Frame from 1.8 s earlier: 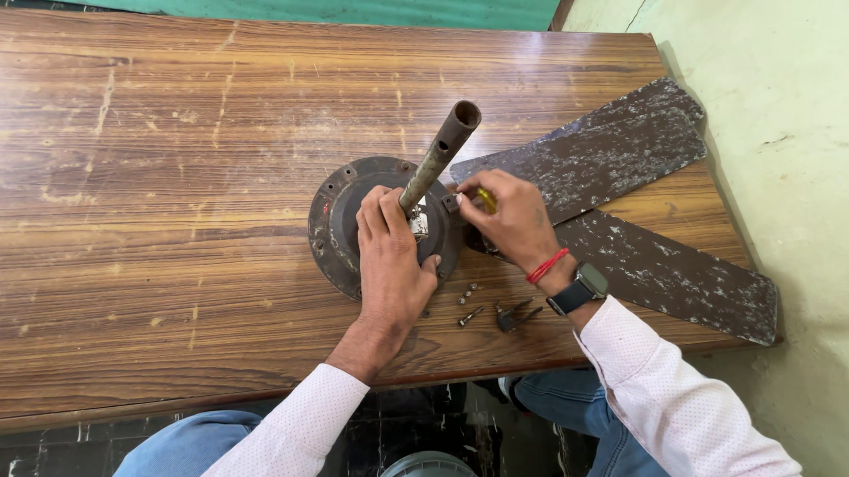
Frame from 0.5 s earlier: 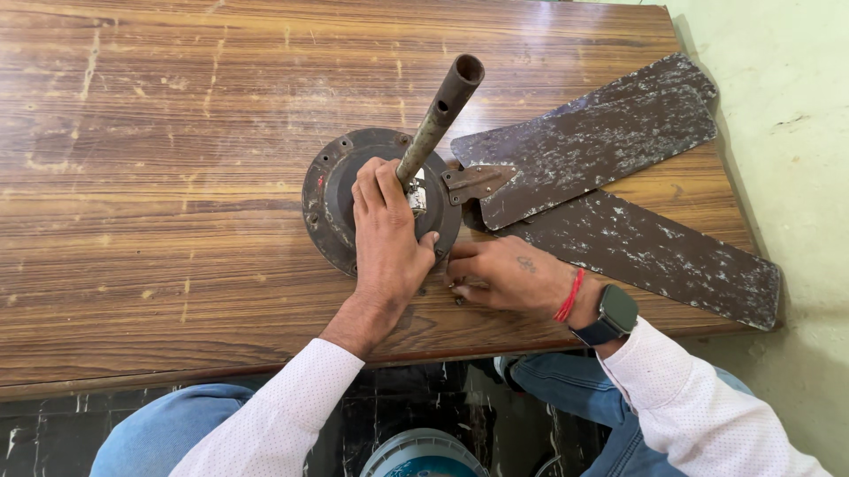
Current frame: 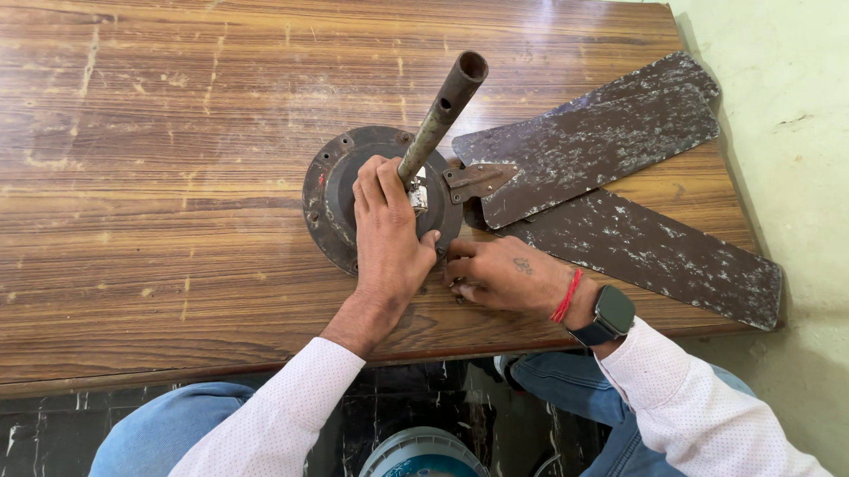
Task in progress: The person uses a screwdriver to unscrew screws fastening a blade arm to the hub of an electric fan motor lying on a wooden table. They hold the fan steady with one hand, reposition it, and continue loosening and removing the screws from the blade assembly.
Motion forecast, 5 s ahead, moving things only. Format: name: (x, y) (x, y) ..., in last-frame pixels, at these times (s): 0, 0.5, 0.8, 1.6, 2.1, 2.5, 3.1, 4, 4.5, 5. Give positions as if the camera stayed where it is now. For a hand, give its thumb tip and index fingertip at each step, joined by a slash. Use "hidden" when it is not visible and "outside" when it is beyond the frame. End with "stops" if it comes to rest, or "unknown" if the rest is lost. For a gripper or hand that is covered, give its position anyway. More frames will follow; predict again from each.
fan motor with downrod: (386, 191) (386, 192) (387, 193) (392, 195) (397, 197) (403, 203) (409, 195) (416, 186) (418, 183) (423, 185)
brown speckled fan blade: (596, 142) (596, 142) (597, 144) (610, 140) stops
yellow screwdriver: hidden hidden (501, 200) (510, 215) (494, 254) (501, 258) (509, 262) (499, 253) (493, 250) (491, 246)
left hand: (434, 231)/(401, 162) (433, 231)/(401, 163) (432, 232)/(401, 163) (439, 213)/(404, 158) (422, 169)/(411, 141) (424, 139)/(434, 97) (412, 129)/(387, 106) (398, 118)/(394, 83) (414, 116)/(414, 78) (435, 135)/(427, 110)
right hand: (464, 294)/(448, 282) (464, 252)/(461, 236) (478, 222)/(490, 198) (500, 225)/(482, 184) (497, 248)/(474, 208) (474, 250)/(476, 210) (475, 248)/(489, 200) (488, 239)/(505, 185) stops

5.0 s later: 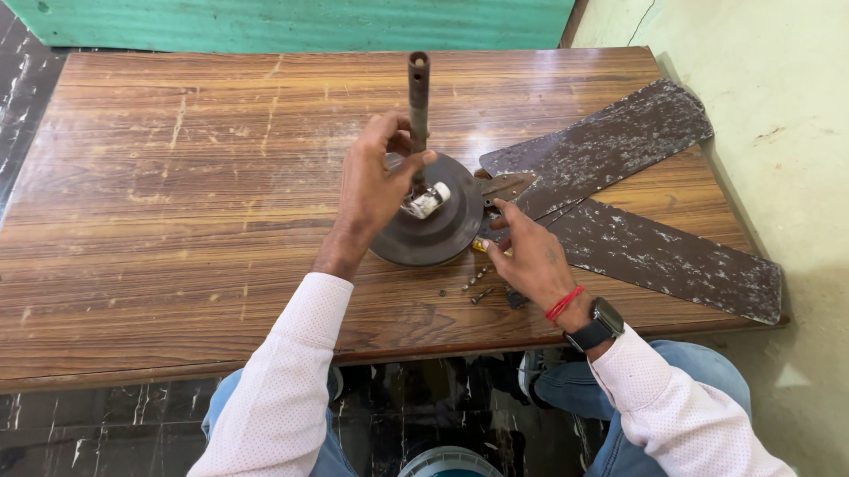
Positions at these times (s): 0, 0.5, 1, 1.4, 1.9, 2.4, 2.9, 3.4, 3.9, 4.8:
left hand: (429, 156)/(420, 136) (427, 159)/(417, 114) (429, 158)/(406, 138) (412, 148)/(406, 104) (420, 141)/(410, 110) (427, 141)/(417, 113) (428, 145)/(421, 110) (433, 168)/(444, 140) (431, 178)/(425, 153) (404, 160)/(404, 133)
right hand: (488, 246)/(497, 200) (487, 244)/(500, 200) (483, 246)/(499, 202) (469, 259)/(472, 255) (396, 316)/(381, 271) (383, 299)/(383, 252) (410, 299)/(383, 268) (452, 286)/(442, 273) (495, 280)/(492, 266) (482, 280)/(488, 262)

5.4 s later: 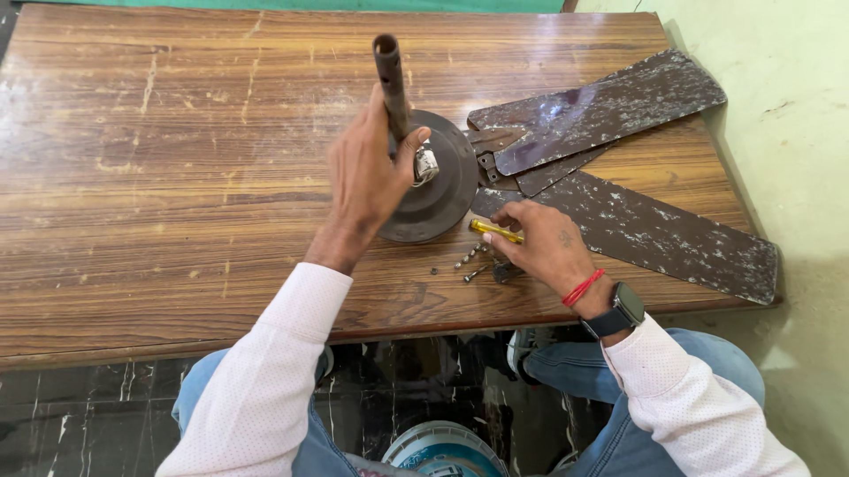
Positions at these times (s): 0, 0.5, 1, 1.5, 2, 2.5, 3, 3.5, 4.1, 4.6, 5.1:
fan motor with downrod: (417, 167) (411, 159) (412, 157) (416, 155) (415, 155) (414, 154) (412, 155) (409, 154) (406, 157) (402, 163) (396, 163)
yellow screwdriver: (500, 232) (504, 229) (503, 228) (503, 229) (502, 228) (484, 223) (484, 223) hidden hidden hidden hidden
left hand: (422, 133)/(401, 103) (404, 119)/(399, 86) (409, 103)/(399, 68) (419, 107)/(405, 81) (404, 108)/(415, 57) (433, 115)/(419, 81) (407, 110)/(407, 75) (418, 106)/(407, 83) (423, 104)/(408, 91) (446, 124)/(408, 104) (400, 116)/(402, 84)
right hand: (485, 237)/(498, 222) (485, 232)/(498, 219) (483, 233)/(496, 222) (482, 233)/(492, 221) (479, 233)/(484, 196) (465, 250)/(463, 190) (466, 248)/(466, 189) (466, 251)/(462, 195) (461, 255)/(456, 200) stops

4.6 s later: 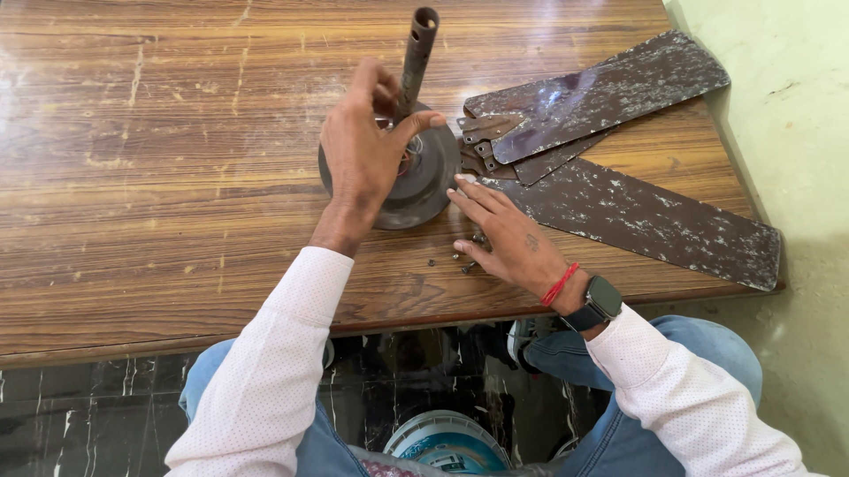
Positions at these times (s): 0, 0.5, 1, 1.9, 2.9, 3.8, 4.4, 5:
left hand: (439, 114)/(400, 93) (392, 106)/(392, 72) (392, 99)/(367, 76) (389, 100)/(370, 61) (366, 93)/(369, 58) (370, 92)/(357, 50) (406, 102)/(393, 66) (404, 104)/(375, 84)

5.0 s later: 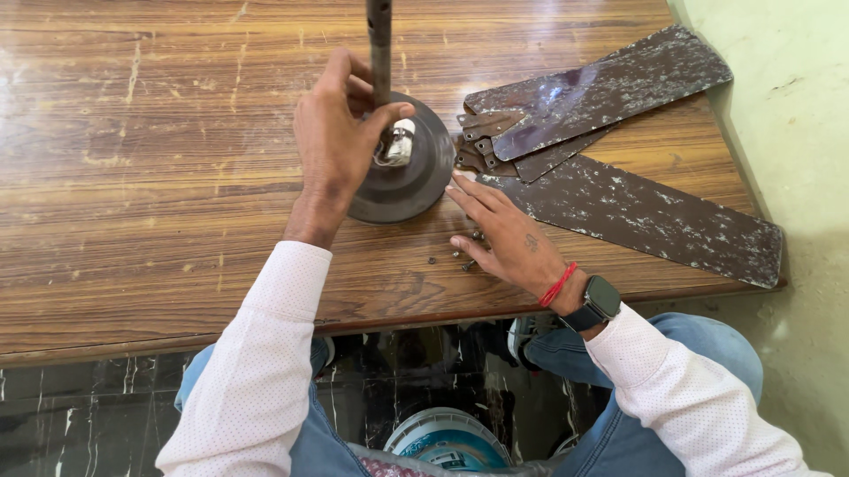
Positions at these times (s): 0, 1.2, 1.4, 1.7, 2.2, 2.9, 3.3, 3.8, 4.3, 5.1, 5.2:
fan motor with downrod: (387, 148) (380, 151) (379, 153) (379, 156) (380, 153) (377, 156) (375, 151) (368, 155) (372, 158) stops
brown speckled fan blade: (600, 99) (600, 99) (600, 99) (600, 99) (600, 99) (600, 99) (600, 99) (598, 93) (590, 90) (583, 98) (581, 103)
left hand: (402, 102)/(373, 81) (399, 103)/(389, 82) (396, 105)/(387, 85) (400, 104)/(381, 84) (387, 101)/(374, 88) (397, 105)/(378, 92) (395, 102)/(378, 93) (402, 145)/(371, 112) (448, 201)/(367, 119) (437, 208)/(379, 114) (434, 205)/(379, 113)
right hand: (453, 243)/(448, 185) (453, 242)/(448, 187) (453, 243)/(448, 186) (452, 244)/(447, 188) (454, 245)/(449, 190) (455, 243)/(449, 189) (469, 214)/(470, 154) (500, 167)/(505, 121) (484, 152)/(479, 114) (483, 163)/(464, 127) (476, 165)/(457, 130)

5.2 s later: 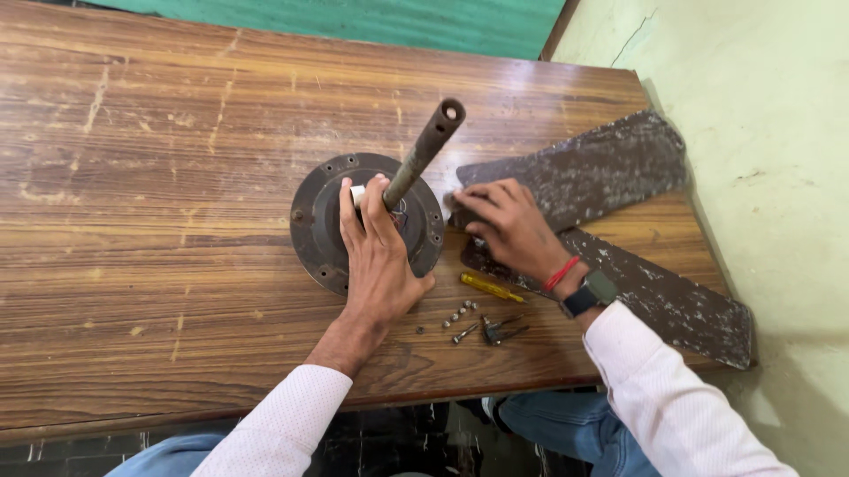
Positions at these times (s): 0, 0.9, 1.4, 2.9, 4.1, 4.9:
brown speckled fan blade: (577, 186) (589, 241) (588, 243) stops
small metal screw: hidden hidden hidden (465, 301) (466, 223) (439, 244)
left hand: (426, 267)/(380, 180) (433, 266)/(385, 177) (426, 269)/(387, 176) (430, 255)/(383, 173) (430, 241)/(380, 171) (430, 240)/(379, 172)
right hand: (469, 229)/(453, 194) (449, 244)/(447, 207) (447, 247)/(448, 211) (475, 311)/(468, 297) (478, 218)/(481, 215) (445, 245)/(451, 216)

